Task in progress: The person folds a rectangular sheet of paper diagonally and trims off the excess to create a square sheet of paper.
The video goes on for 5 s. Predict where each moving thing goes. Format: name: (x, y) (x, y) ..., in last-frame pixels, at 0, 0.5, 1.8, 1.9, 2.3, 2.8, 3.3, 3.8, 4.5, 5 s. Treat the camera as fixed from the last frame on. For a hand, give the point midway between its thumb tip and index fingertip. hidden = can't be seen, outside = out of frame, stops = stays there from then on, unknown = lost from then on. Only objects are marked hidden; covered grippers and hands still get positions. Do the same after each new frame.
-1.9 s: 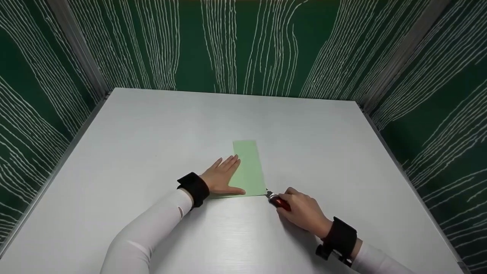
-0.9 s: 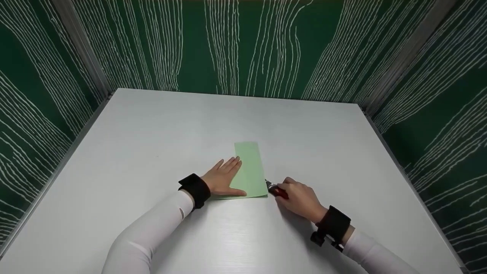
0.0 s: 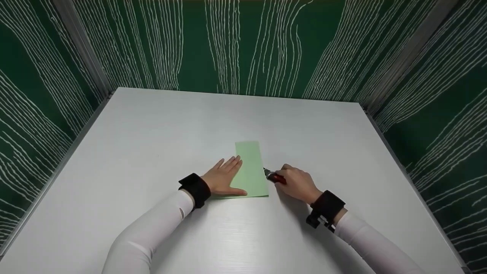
green paper sheet with diagonal fold: (240, 183) (240, 183) (231, 191) (231, 191) (232, 191) (232, 191) (231, 193) stops

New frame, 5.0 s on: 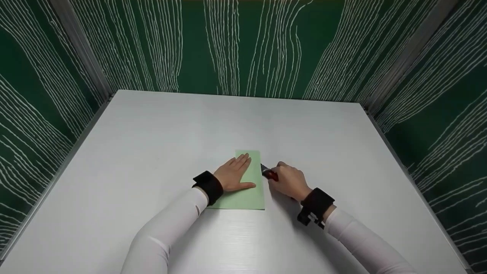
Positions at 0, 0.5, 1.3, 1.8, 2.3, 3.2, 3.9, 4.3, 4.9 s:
red and black utility knife: (273, 175) (271, 169) (270, 162) (270, 159) (287, 160) (338, 163) (338, 164) (340, 170) (340, 170)
right hand: (281, 177) (282, 172) (280, 165) (281, 163) (297, 162) (346, 167) (344, 162) (309, 154) (262, 187)

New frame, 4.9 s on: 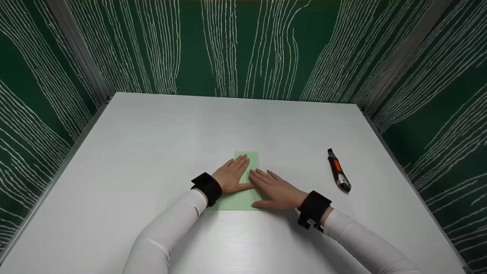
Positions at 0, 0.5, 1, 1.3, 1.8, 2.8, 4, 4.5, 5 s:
narrow green paper strip: (247, 180) (247, 180) (247, 180) (247, 180) (252, 179) hidden (294, 178) stops

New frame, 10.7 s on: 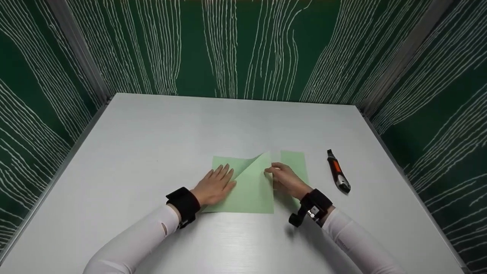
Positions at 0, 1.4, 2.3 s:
right hand: (276, 166) (264, 172) (264, 172)

